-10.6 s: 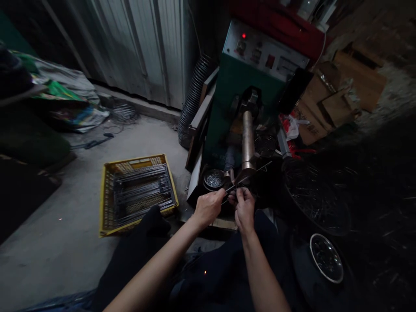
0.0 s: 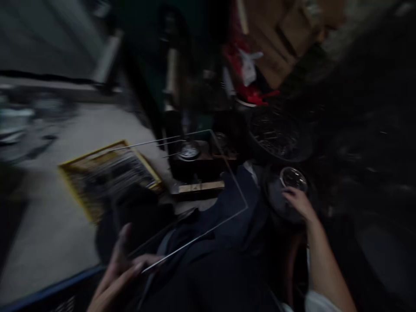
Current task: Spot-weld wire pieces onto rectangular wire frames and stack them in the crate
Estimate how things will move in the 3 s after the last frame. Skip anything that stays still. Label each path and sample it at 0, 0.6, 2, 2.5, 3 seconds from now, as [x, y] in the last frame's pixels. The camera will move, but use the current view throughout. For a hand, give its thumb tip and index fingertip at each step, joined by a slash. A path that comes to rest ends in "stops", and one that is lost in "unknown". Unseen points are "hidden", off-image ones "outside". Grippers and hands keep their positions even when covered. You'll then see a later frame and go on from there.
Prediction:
rectangular wire frame: [179, 192] [169, 181] [181, 174] [173, 155] [161, 110]
U-shaped wire piece: [172, 147] [157, 139] [172, 131] [164, 117] [148, 76]
straight wire rod: hidden [169, 174] [188, 168] [183, 159] [167, 113]
left hand: [146, 255]/[135, 229] [131, 256]/[122, 221] [138, 229]/[136, 207] [135, 207]/[131, 185] [129, 148]/[123, 131]
right hand: [281, 194]/[279, 193] [198, 226]/[180, 208] [207, 213]/[188, 195] [197, 196]/[186, 177] [188, 142]/[187, 128]

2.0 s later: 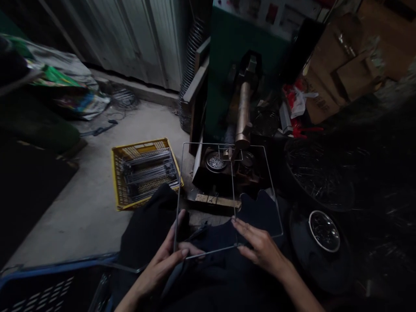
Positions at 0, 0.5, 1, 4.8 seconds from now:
rectangular wire frame: [228, 196] [226, 176] [226, 133] hidden
U-shaped wire piece: [230, 153] [228, 141] [227, 106] hidden
straight wire rod: [233, 191] [232, 181] [230, 136] hidden
left hand: [187, 245]/[181, 216] [190, 222]/[184, 193] [195, 161]/[189, 142] unknown
right hand: [243, 246]/[233, 222] [238, 224]/[234, 202] [238, 165]/[240, 152] [287, 200]/[285, 201]

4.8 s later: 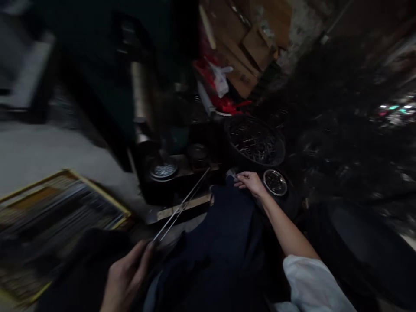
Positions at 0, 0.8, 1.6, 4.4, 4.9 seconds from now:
small metal pin: [235, 179] [161, 189] [157, 182] hidden hidden
right hand: [238, 176]/[236, 178] [159, 185]/[162, 186] [157, 177]/[163, 178] [267, 185]/[268, 183] unknown

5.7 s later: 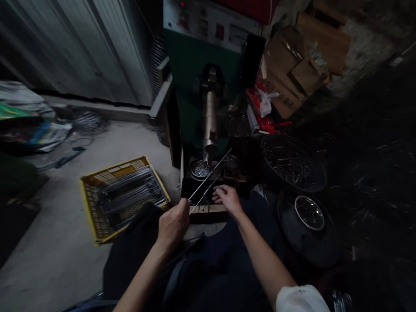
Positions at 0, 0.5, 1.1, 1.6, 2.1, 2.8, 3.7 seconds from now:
rectangular wire frame: [208, 178] [207, 179] [209, 176] [210, 176] [213, 170] [213, 165] [219, 160]
small metal pin: [214, 190] [203, 188] [204, 186] [205, 183] [207, 176] [207, 169] [213, 165]
left hand: [188, 205]/[186, 211] [189, 201]/[188, 206] [192, 199]/[192, 204] [195, 196]/[196, 200] [195, 190]/[197, 193] [196, 183]/[198, 185] [204, 172]/[203, 175]
right hand: [215, 188]/[215, 189] [202, 184]/[202, 186] [204, 181]/[206, 185] [205, 180]/[205, 183] [207, 174]/[208, 177] [207, 167]/[209, 170] [214, 164]/[215, 169]

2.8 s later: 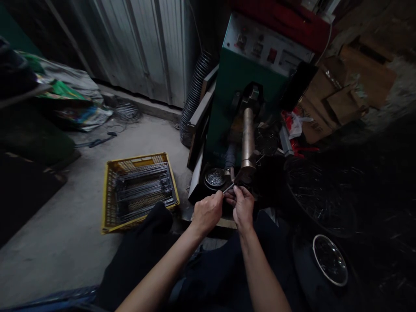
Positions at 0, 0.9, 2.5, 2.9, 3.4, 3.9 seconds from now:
rectangular wire frame: [238, 182] [244, 178] [123, 195] [123, 195] [135, 190] [139, 189]
left hand: [218, 199]/[219, 201] [228, 188]/[225, 191] unknown
right hand: [235, 186]/[234, 188] [242, 183]/[240, 187] [202, 274]/[201, 274] [212, 285]/[210, 280] [218, 281]/[217, 274] [216, 277]/[214, 271]

